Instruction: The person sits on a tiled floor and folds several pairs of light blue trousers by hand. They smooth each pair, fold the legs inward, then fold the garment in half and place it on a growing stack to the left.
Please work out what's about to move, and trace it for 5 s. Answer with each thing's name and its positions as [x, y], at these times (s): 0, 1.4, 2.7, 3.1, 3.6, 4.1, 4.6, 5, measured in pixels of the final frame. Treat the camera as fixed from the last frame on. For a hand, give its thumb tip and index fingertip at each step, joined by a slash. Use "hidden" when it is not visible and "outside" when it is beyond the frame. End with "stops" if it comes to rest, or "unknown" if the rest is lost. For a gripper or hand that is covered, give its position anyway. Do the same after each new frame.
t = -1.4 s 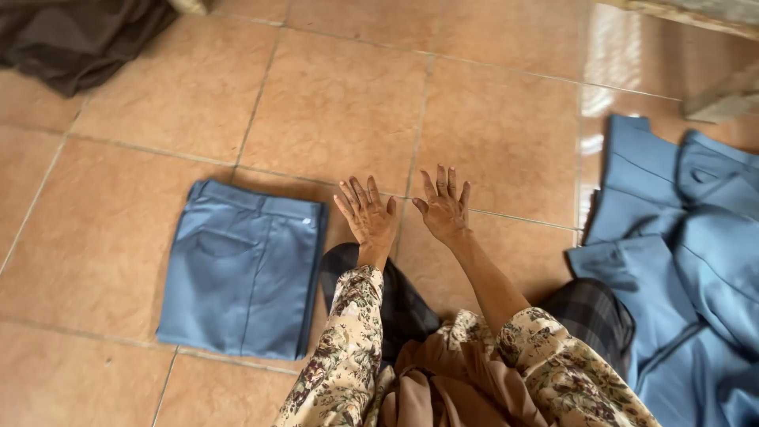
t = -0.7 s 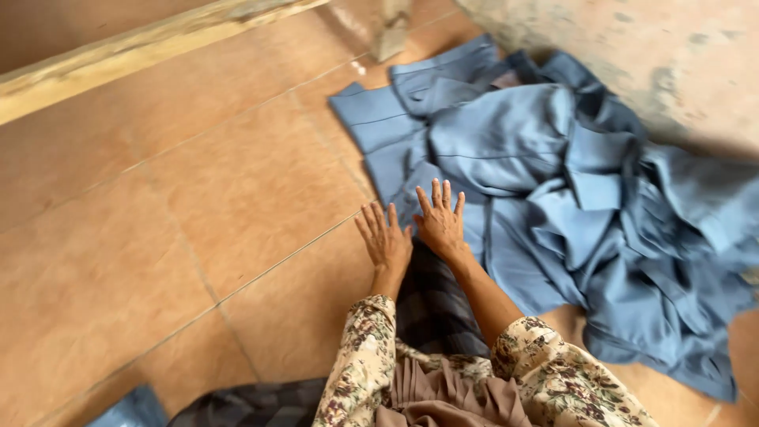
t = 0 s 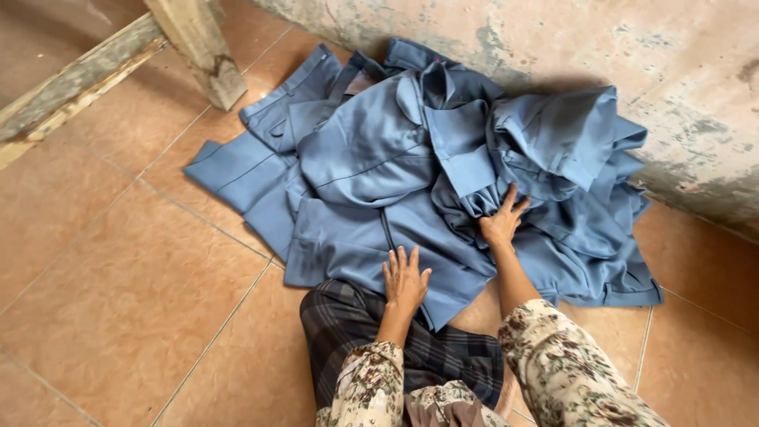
light blue trousers: [534, 154] [450, 183] [370, 246] [310, 313] [310, 313] [257, 363] [280, 336] [275, 341]
left hand: [429, 271]/[415, 248] [358, 252]/[355, 247] [228, 295]/[234, 295] outside [208, 375]/[205, 376] outside outside outside
right hand: [483, 224]/[515, 184] [443, 207]/[408, 190] [287, 233]/[292, 222] [164, 311]/[178, 290] [172, 327]/[174, 310] outside [272, 416]/[259, 410] [274, 387]/[270, 392]

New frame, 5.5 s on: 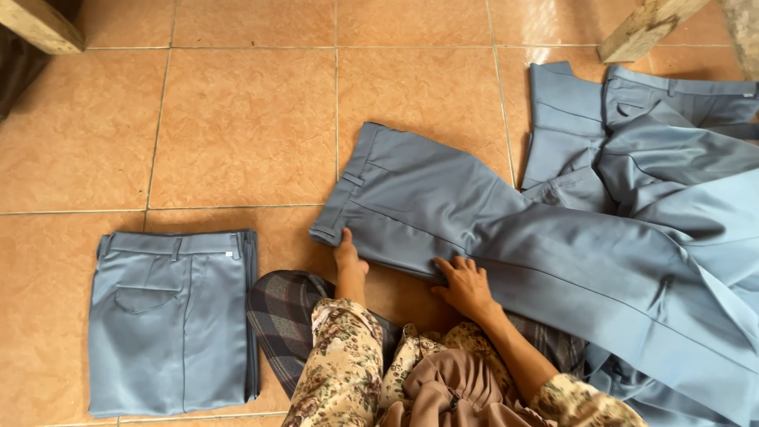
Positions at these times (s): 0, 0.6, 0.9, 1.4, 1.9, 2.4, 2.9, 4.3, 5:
light blue trousers: [534, 251] [451, 215] [449, 208] [409, 207] [372, 210] [371, 209] [375, 190] [375, 187] [404, 201]
left hand: [345, 226]/[345, 242] [252, 205]/[246, 228] [347, 198]/[361, 229] [280, 214]/[294, 218] [308, 221]/[309, 232] [355, 242]/[352, 254] [302, 169]/[304, 181] [325, 232]/[328, 244] [375, 254]/[372, 278]
right hand: [434, 291]/[435, 260] [402, 258]/[391, 232] [396, 233]/[389, 222] [420, 265]/[408, 234] [440, 231]/[440, 217] [559, 249]/[580, 251] [570, 149]/[577, 146] [560, 154]/[569, 148] [633, 188]/[640, 194]

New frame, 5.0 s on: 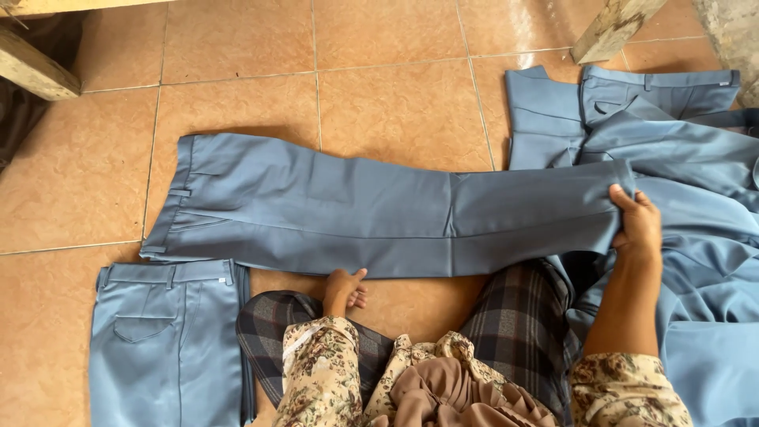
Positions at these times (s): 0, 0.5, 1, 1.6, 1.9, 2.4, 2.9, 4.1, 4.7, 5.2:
light blue trousers: [385, 216] [381, 217] [320, 212] [323, 211] [318, 212] [317, 211] [406, 221] [408, 222] [408, 224] [366, 231]
left hand: [366, 270]/[365, 294] [457, 298]/[461, 260] [421, 284]/[422, 282] [329, 237]/[321, 233] [323, 236]/[321, 236] [325, 245]/[317, 236] [427, 276]/[425, 262] [335, 235]/[323, 234] [354, 254]/[323, 250] [327, 259]/[329, 256]
right hand: [613, 186]/[620, 190] [551, 152]/[569, 132] [408, 202]/[409, 181] [457, 242]/[463, 227] [458, 243]/[463, 227] [451, 251]/[463, 238] [521, 211]/[522, 187] [422, 255]/[418, 228] [390, 293]/[399, 248] [399, 296]/[385, 249]

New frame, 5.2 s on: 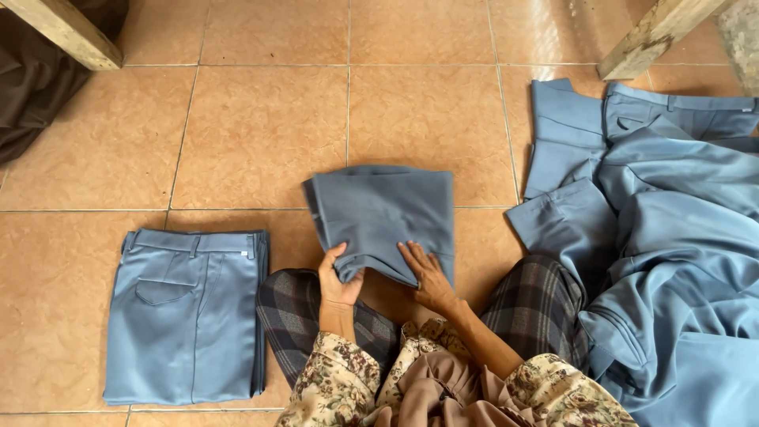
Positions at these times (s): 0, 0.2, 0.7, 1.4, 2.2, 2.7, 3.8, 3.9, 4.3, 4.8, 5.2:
light blue trousers: [385, 223] [358, 210] [420, 208] [398, 223] [117, 339] [153, 336] [190, 308] stops
light blue trousers: [685, 314] [685, 314] [685, 314] [685, 314] [685, 314] [685, 314] [685, 314] [685, 314] [685, 314] [685, 314] [739, 367]
left hand: [344, 247]/[346, 245] [371, 219]/[364, 203] [419, 275]/[423, 314] [378, 257]/[356, 243] [182, 379]/[156, 388] [214, 383]/[188, 402] [310, 227]/[286, 214] [335, 219]/[312, 206] [431, 217]/[419, 199] [617, 275]/[618, 251] [621, 323]/[642, 311]
right hand: [409, 292]/[400, 244] [390, 284]/[400, 256] [422, 255]/[416, 254] [471, 212]/[466, 216] [216, 230]/[234, 205] [245, 252]/[259, 225] [349, 217]/[353, 190] [371, 211]/[376, 185] [468, 215]/[480, 194] [653, 274]/[679, 259] outside

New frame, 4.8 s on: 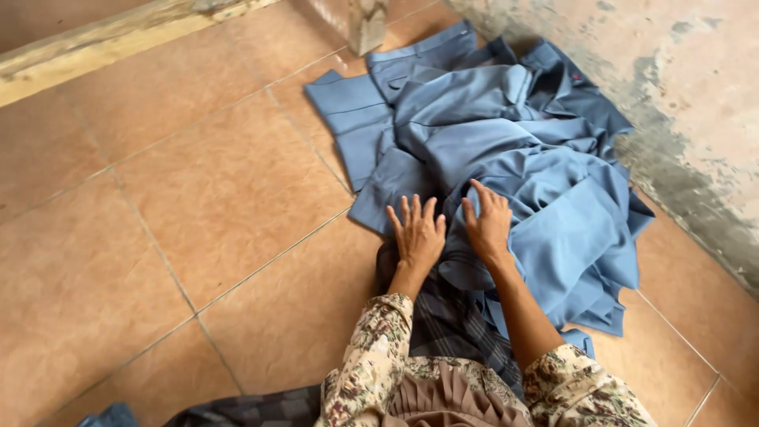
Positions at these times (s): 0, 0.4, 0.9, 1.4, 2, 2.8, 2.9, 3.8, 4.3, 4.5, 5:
light blue trousers: [551, 231] [544, 235] [511, 236] [450, 207] [443, 225] [412, 221] [398, 212] [389, 238] [364, 245] [372, 260] [371, 266]
left hand: [443, 219]/[433, 199] [473, 248]/[481, 229] [399, 211]/[408, 195] [227, 212]/[220, 205] [300, 305]/[274, 289] [288, 303]/[286, 295] [273, 305]/[272, 294] [236, 323]/[230, 314] [172, 303]/[187, 298] [157, 351]/[177, 342] [225, 334]/[231, 331]
right hand: [465, 201]/[472, 180] [568, 212]/[596, 206] [571, 201]/[593, 205] [443, 144]/[478, 119] [375, 300]/[341, 270] [344, 176]/[345, 175] [336, 145]/[351, 138] [282, 249]/[282, 241] [230, 218]/[229, 213] [216, 261]/[215, 254] [228, 299]/[223, 293]

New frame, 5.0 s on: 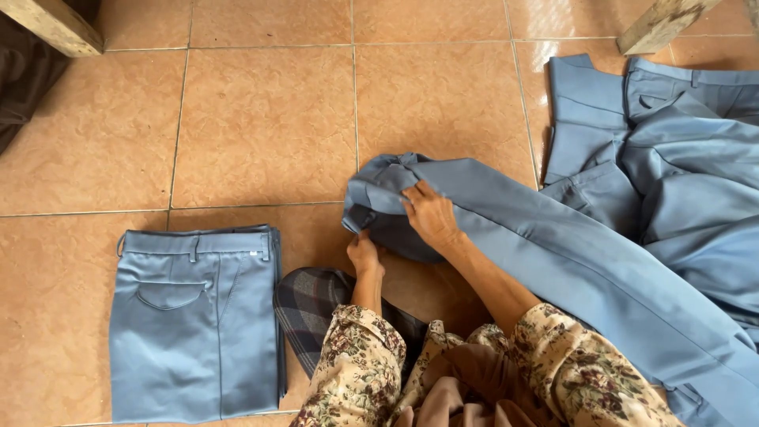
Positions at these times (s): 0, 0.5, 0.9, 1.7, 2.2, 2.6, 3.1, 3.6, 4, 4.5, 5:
light blue trousers: [546, 255] [539, 259] [540, 256] [421, 201] [423, 202] [417, 210] [383, 208] [366, 180] [339, 208] [339, 206] [341, 200]
left hand: [367, 229]/[368, 230] [382, 211]/[355, 226] [343, 204]/[335, 212] [218, 213]/[183, 222] [376, 238]/[390, 199] [351, 211]/[354, 199] [280, 182]/[286, 168] [219, 220]/[217, 208] [253, 237]/[254, 227] [459, 277]/[457, 291] [347, 199]/[355, 193]
right hand: [405, 203]/[406, 196] [393, 239]/[385, 230] [469, 245]/[465, 246] [521, 228]/[513, 215] [483, 224]/[494, 214] [473, 226]/[478, 214] [511, 211]/[513, 201] [524, 210]/[507, 206] [506, 224]/[507, 213] [504, 223]/[524, 218] [501, 133]/[502, 124]

